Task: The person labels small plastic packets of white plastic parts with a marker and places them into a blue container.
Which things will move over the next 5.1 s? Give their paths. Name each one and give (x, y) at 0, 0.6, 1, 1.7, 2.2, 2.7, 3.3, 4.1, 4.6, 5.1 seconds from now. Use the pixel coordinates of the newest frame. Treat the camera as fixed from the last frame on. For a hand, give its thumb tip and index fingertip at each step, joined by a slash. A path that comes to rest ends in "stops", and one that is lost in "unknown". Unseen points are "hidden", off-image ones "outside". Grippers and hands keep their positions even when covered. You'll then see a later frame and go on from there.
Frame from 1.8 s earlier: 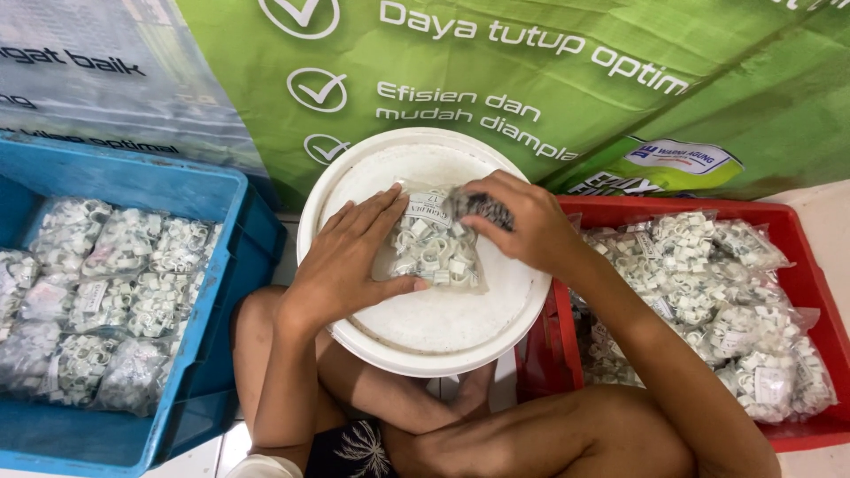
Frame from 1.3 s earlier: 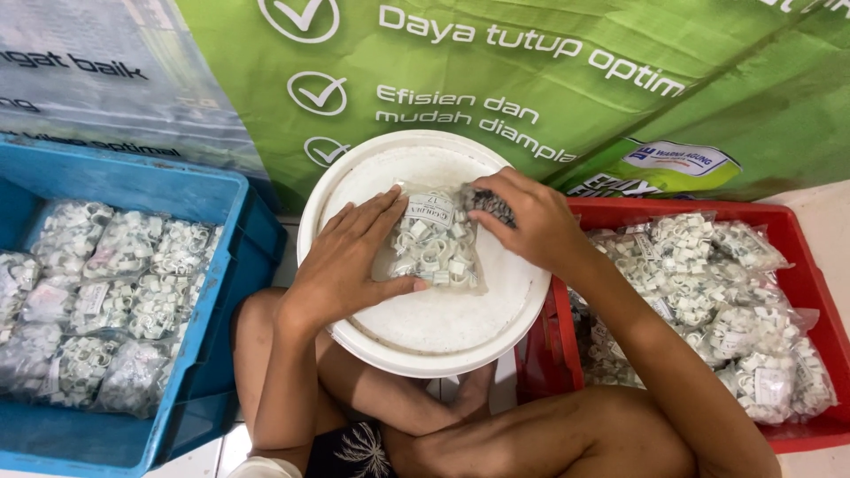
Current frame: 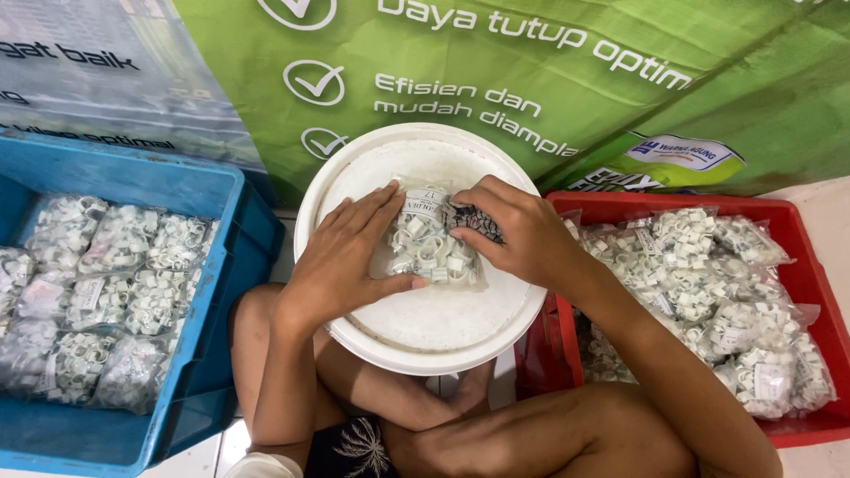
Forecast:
dark grey patterned cloth: (474, 220) (471, 225) (466, 238) (481, 216) (485, 206) (473, 211) (420, 256) (442, 260) (416, 276) (431, 269)
right hand: (457, 230)/(453, 203) (452, 234)/(449, 209) (442, 248)/(439, 217) (461, 225)/(457, 197) (469, 213)/(471, 187) (459, 219)/(457, 195) (404, 271)/(398, 239) (423, 271)/(419, 244) (401, 287)/(404, 263) (417, 277)/(415, 252)

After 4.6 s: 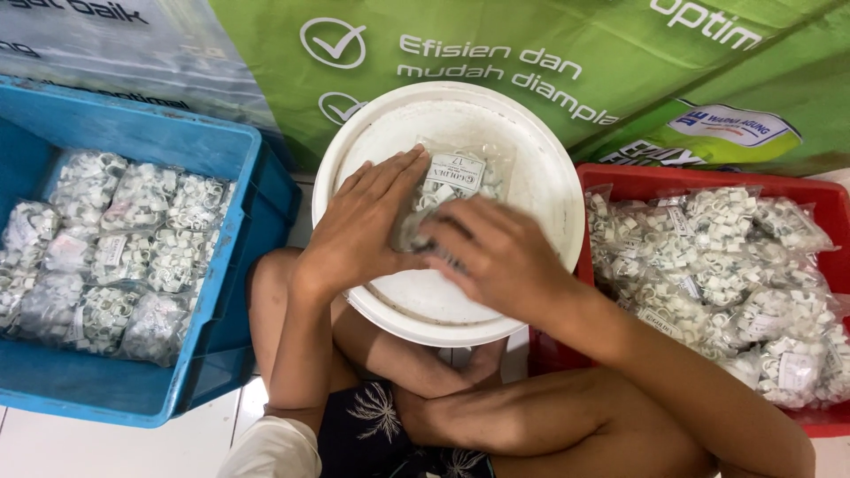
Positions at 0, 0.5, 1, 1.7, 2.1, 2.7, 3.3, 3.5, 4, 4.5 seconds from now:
dark grey patterned cloth: (438, 246) (455, 239) (461, 250) (485, 247) (482, 251) (470, 260) (479, 249) (497, 243) (455, 226) (475, 227)
left hand: (435, 270)/(426, 159) (441, 264)/(427, 165) (440, 260)/(424, 165) stops
right hand: (422, 256)/(426, 231) (439, 247)/(438, 220) (449, 255)/(449, 234) (474, 261)/(469, 238) (469, 264)/(467, 237) (465, 271)/(466, 246) (468, 264)/(465, 238) (481, 258)/(482, 233) (442, 235)/(446, 214) (458, 238)/(457, 211)

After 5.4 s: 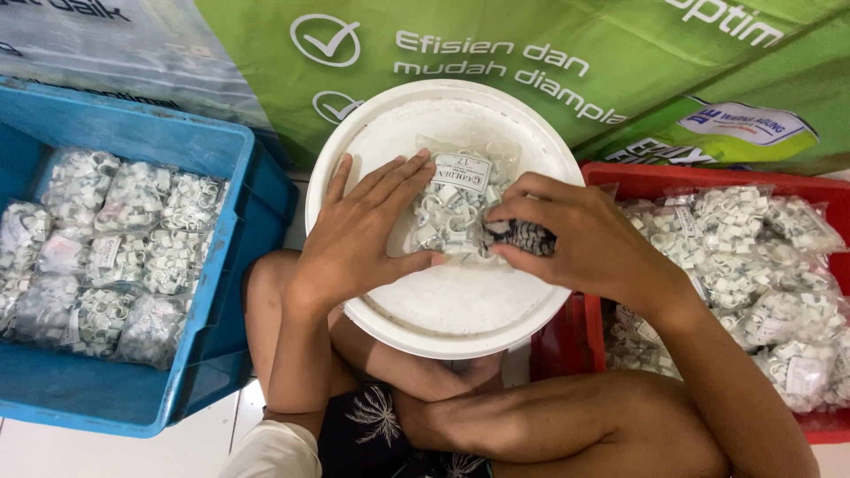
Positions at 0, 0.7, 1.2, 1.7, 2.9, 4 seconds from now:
dark grey patterned cloth: (519, 235) (523, 204) (517, 196) (507, 207) (534, 197) (461, 150)
left hand: (439, 264)/(433, 171) (438, 260)/(430, 169) (439, 262)/(431, 169) (438, 266)/(435, 173) (428, 269)/(428, 179) (435, 262)/(411, 150)
right hand: (496, 251)/(489, 221) (503, 212)/(498, 185) (498, 208)/(502, 182) (483, 214)/(487, 189) (514, 208)/(523, 180) (451, 167)/(446, 132)

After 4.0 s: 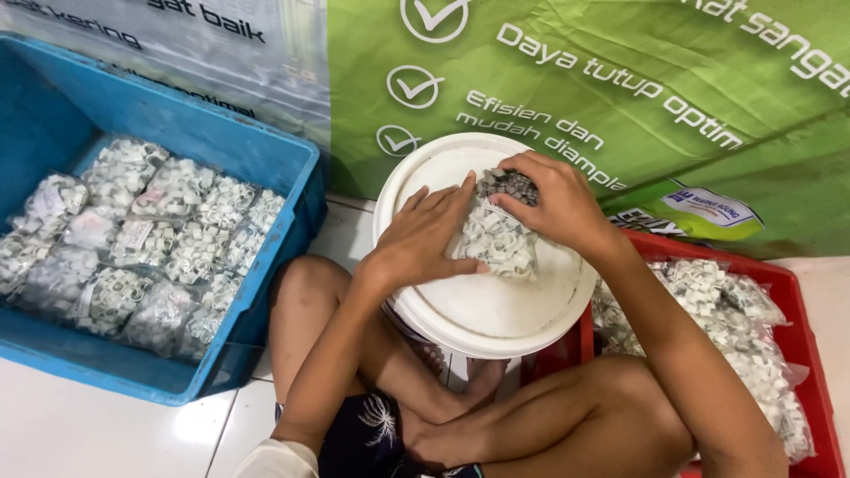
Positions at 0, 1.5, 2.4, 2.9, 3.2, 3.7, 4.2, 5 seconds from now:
dark grey patterned cloth: (509, 187) (499, 206) (533, 214) (539, 203) (550, 202) (560, 202) (565, 207) (556, 231)
left hand: (481, 271)/(473, 180) (483, 269)/(478, 176) (482, 270)/(486, 198) stops
right hand: (498, 199)/(499, 172) (489, 214)/(482, 194) (523, 226)/(517, 198) (532, 215)/(529, 191) (542, 212)/(537, 192) (552, 214)/(546, 193) (557, 218)/(550, 200) (541, 247)/(530, 226)

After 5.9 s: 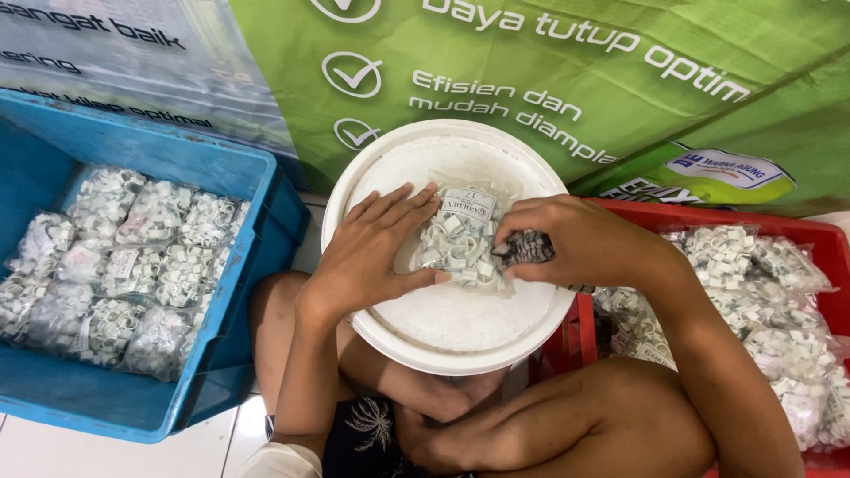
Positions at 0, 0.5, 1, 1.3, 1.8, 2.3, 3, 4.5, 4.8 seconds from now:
dark grey patterned cloth: (525, 247) (519, 243) (509, 244) (506, 226) (489, 227) (486, 225) (491, 209) (450, 233) (471, 215)
right hand: (512, 271)/(494, 245) (505, 261)/(488, 237) (488, 264)/(481, 240) (482, 246)/(479, 217) (471, 245)/(467, 218) (473, 239)/(468, 212) (480, 223)/(475, 192) (438, 237)/(434, 215) (457, 215)/(458, 198)

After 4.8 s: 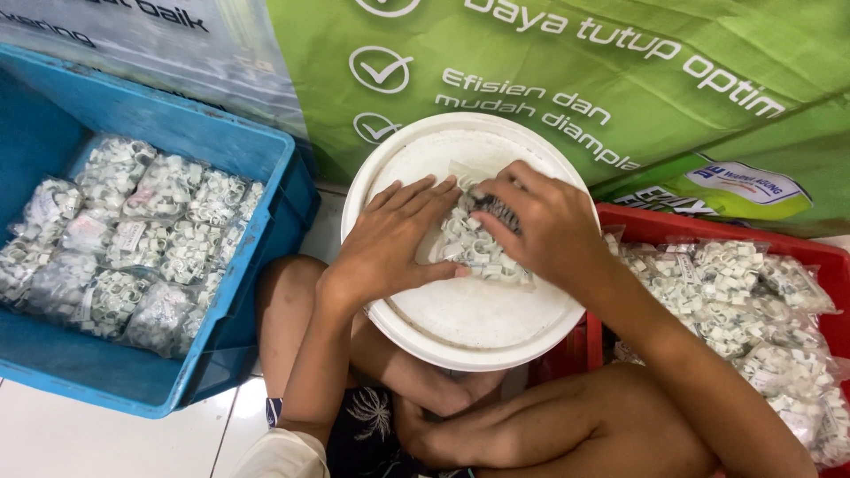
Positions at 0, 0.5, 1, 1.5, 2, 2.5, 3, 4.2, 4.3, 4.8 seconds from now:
dark grey patterned cloth: (494, 212) (494, 216) (495, 216) (488, 234) (476, 247) (482, 237) (475, 250) (472, 256) (485, 242) (477, 266)
right hand: (480, 212)/(482, 195) (482, 221)/(483, 196) (482, 220)/(482, 196) (475, 243)/(471, 221) (457, 259)/(452, 231) (463, 251)/(462, 220) (458, 262)/(455, 237) (455, 269)/(452, 242) (465, 253)/(463, 226) (461, 281)/(451, 254)

